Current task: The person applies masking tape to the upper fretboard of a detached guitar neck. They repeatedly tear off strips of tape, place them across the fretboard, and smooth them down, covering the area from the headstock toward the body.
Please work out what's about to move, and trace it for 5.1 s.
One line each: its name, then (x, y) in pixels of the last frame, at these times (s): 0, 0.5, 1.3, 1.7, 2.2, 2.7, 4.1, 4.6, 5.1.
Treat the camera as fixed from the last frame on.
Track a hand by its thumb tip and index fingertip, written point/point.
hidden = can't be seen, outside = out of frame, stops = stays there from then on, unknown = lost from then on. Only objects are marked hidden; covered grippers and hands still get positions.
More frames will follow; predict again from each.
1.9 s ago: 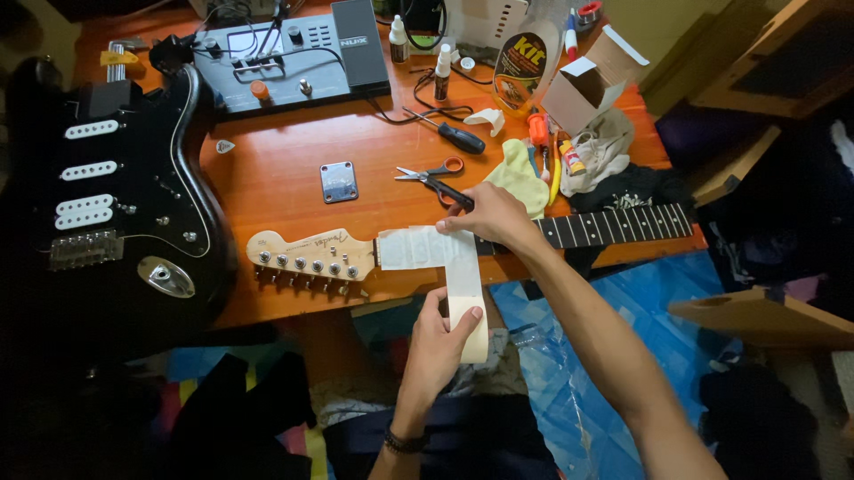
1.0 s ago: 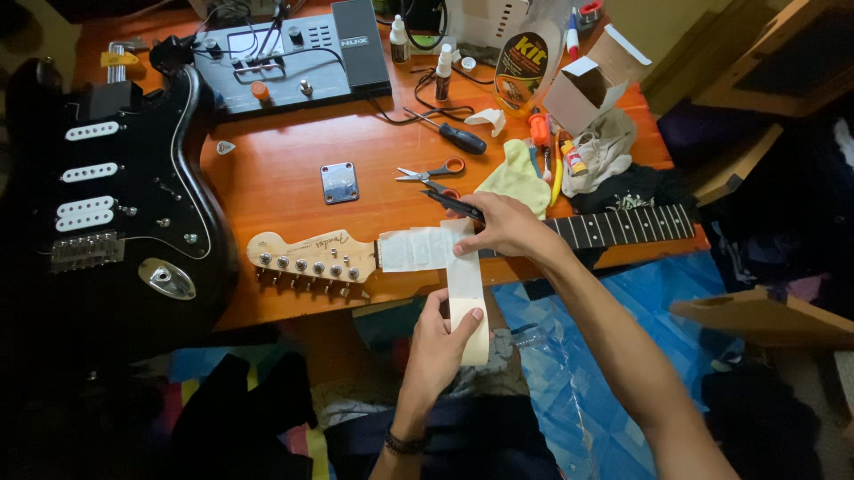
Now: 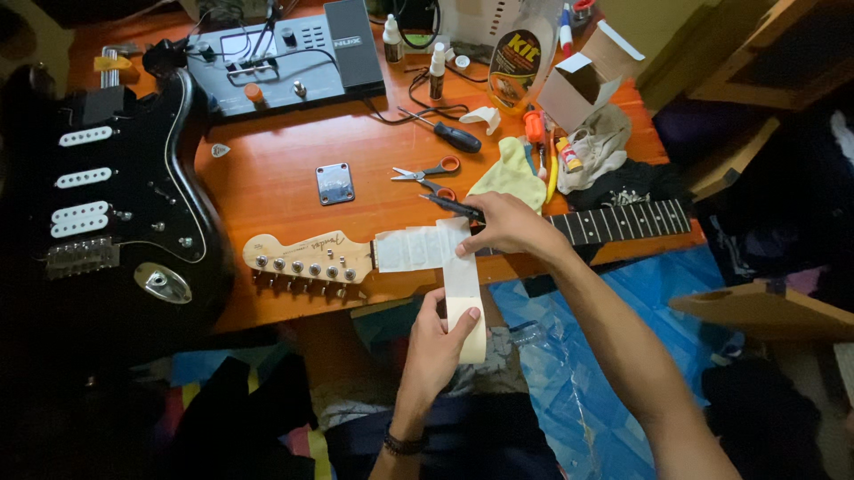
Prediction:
right hand: (457, 253)/(466, 228) (450, 249)/(479, 232) (463, 256)/(457, 203) (468, 241)/(457, 220) (463, 230)/(458, 218) (472, 244)/(457, 214) (466, 232)/(457, 198) (464, 247)/(460, 190) (463, 249)/(463, 186)

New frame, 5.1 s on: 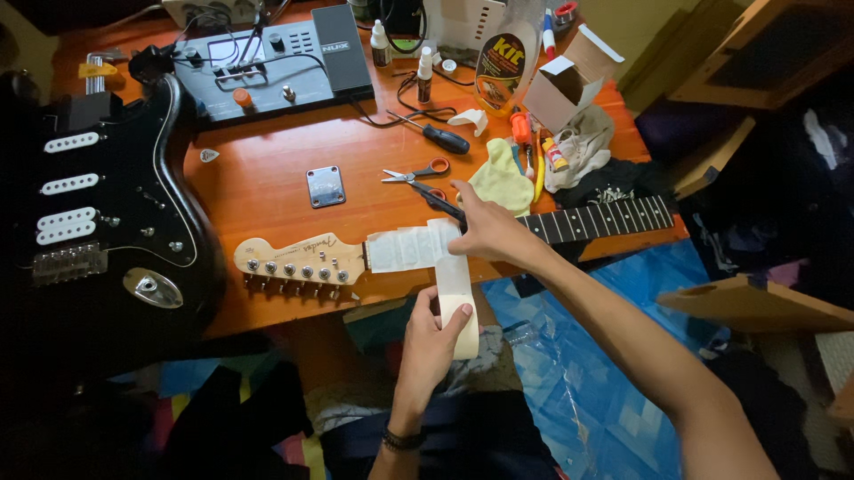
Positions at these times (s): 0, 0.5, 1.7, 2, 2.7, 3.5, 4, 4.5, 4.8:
black utility knife: (446, 207) (449, 203) (474, 263) (473, 263) (471, 263) (472, 263) (483, 264) (504, 266) (519, 254)
left hand: (468, 304)/(451, 287) (468, 303)/(450, 288) (465, 308)/(441, 289) (466, 310)/(442, 288) (467, 307)/(448, 290) (467, 306)/(450, 289) (468, 306)/(450, 289) (468, 312)/(453, 298) (483, 311)/(466, 294)
right hand: (454, 248)/(452, 186) (453, 240)/(458, 180) (482, 266)/(479, 263) (483, 268)/(476, 262) (488, 266)/(477, 260) (491, 271)/(481, 259) (504, 267)/(495, 257) (518, 273)/(512, 260) (506, 273)/(517, 277)

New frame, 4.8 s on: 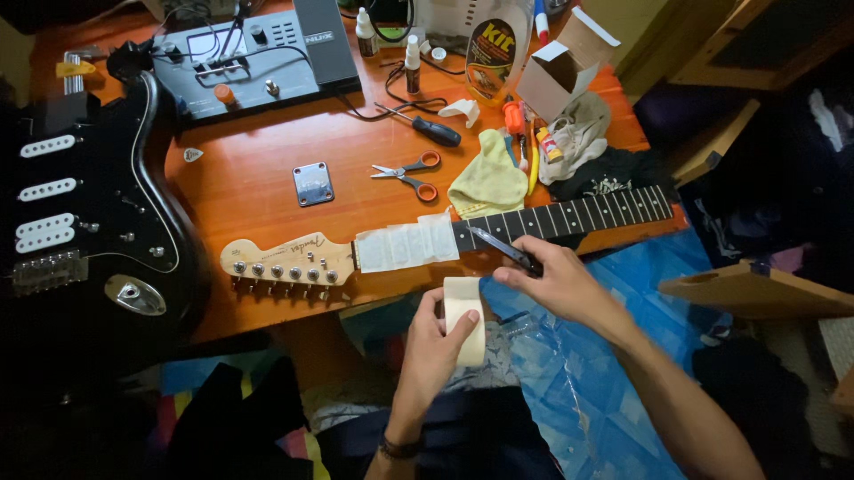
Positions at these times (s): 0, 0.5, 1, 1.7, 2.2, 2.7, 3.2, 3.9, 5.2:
masking tape roll: (464, 324) (491, 311) (489, 311) (496, 346) (462, 318) (448, 326) (430, 311) (427, 310) (413, 305)
black utility knife: (510, 251) (484, 248) (481, 232) (517, 150) (476, 151) (497, 148) (516, 139) (517, 136) (448, 309)
torn masking tape scrap: hidden hidden (483, 263) (504, 192) hidden hidden hidden hidden (525, 145)
left hand: (474, 310)/(458, 292) (501, 303)/(485, 281) (501, 311)/(469, 269) (508, 345)/(484, 309) (487, 360)/(437, 288) (469, 369)/(412, 280) (451, 342)/(397, 279) (444, 335)/(392, 277) (435, 342)/(421, 310)
right hand: (497, 271)/(509, 273) (476, 272)/(481, 277) (472, 259)/(482, 258) (493, 177)/(505, 186) (472, 169)/(484, 153) (499, 162)/(500, 161) (504, 155)/(503, 152) (522, 148)/(523, 142) (472, 314)/(455, 292)

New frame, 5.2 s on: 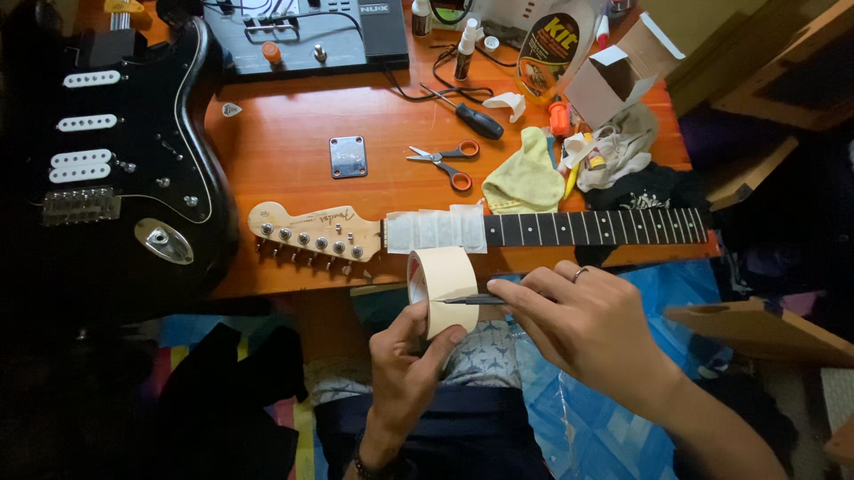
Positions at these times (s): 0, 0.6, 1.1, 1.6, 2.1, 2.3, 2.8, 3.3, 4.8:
masking tape roll: (443, 291) (445, 294) (448, 297) (455, 301) (453, 301) (449, 302) (466, 312) (462, 308) (468, 296)
black utility knife: (483, 300) (488, 306) (504, 308) (523, 312) (548, 304) (573, 295) (539, 274) (526, 268) (528, 346)
left hand: (462, 331)/(449, 297) (465, 335)/(452, 304) (466, 339)/(452, 310) (470, 345)/(458, 316) (468, 346)/(453, 311) (464, 349)/(445, 315) (479, 362)/(464, 346) (484, 362)/(449, 361) (486, 333)/(472, 304)
right hand: (506, 308)/(493, 284) (516, 314)/(504, 292) (532, 314)/(520, 293) (546, 319)/(536, 296) (568, 319)/(559, 300) (583, 317)/(575, 293) (505, 295)/(490, 260) (490, 288)/(487, 281) (504, 335)/(505, 330)

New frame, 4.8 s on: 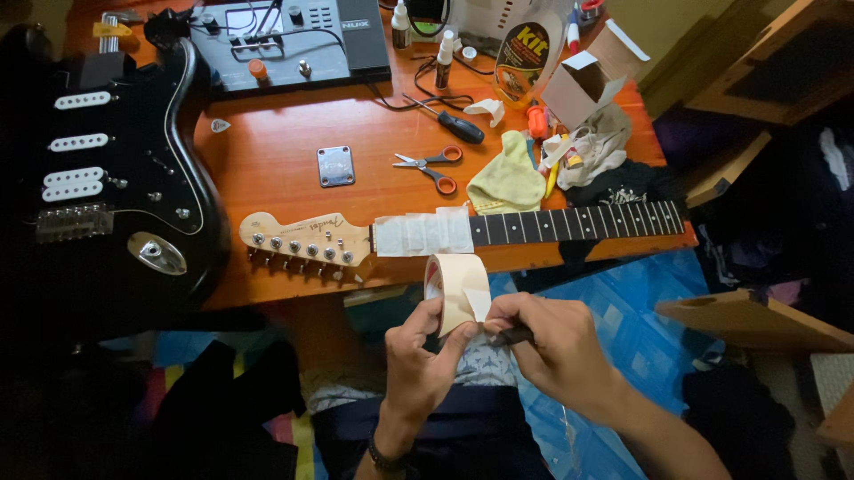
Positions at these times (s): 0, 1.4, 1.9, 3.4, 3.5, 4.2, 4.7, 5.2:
masking tape roll: (456, 293) (440, 299) (422, 299) (419, 298) (419, 300) (396, 300) (409, 303) (414, 300)
black utility knife: (514, 336) (520, 268) (521, 148) (484, 103) (482, 102) (484, 116) (459, 149) (460, 142)
small peeled masking tape scrap: (479, 304) (496, 268) (517, 167) (475, 109) (474, 110) (482, 111) (489, 111) (489, 111)
left hand: (475, 328)/(460, 301) (451, 332)/(441, 305) (431, 329)/(419, 308) (428, 329)/(419, 310) (428, 330)/(420, 311) (406, 330)/(396, 311) (419, 335)/(408, 311) (424, 332)/(415, 311)
right hand: (491, 327)/(492, 322) (492, 277)/(500, 257) (512, 165)/(511, 161) (491, 116)/(487, 128) (486, 113)/(481, 118) (471, 119)/(478, 121) (466, 162)/(466, 147) (468, 155)/(470, 142)

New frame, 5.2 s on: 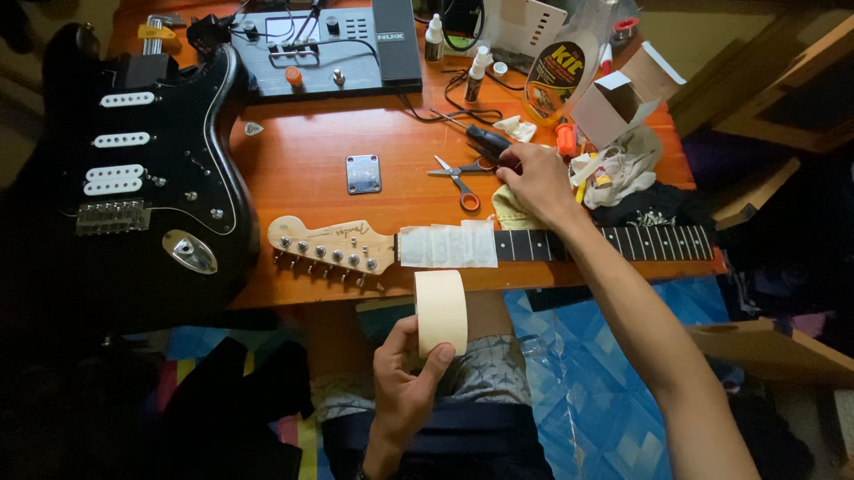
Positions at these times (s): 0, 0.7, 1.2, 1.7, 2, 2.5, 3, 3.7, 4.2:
masking tape roll: (440, 312) (442, 295) (437, 296) (442, 301) (440, 302) (439, 307) stops
black utility knife: (491, 156) (514, 166) stops
left hand: (450, 346)/(440, 323) (466, 338)/(449, 316) (467, 339)/(443, 343) (475, 342)/(443, 351) (474, 341)/(444, 350) (481, 343)/(451, 352) (478, 344)/(450, 357) (481, 341)/(456, 348) (485, 345)/(456, 348)
right hand: (498, 169)/(500, 156) (482, 321)/(480, 308) (480, 321)/(480, 309) (485, 327)/(487, 311) (489, 326)/(485, 314) (492, 327)/(490, 318) (496, 322)/(490, 320) (489, 329)/(495, 317) (504, 333)/(495, 320)

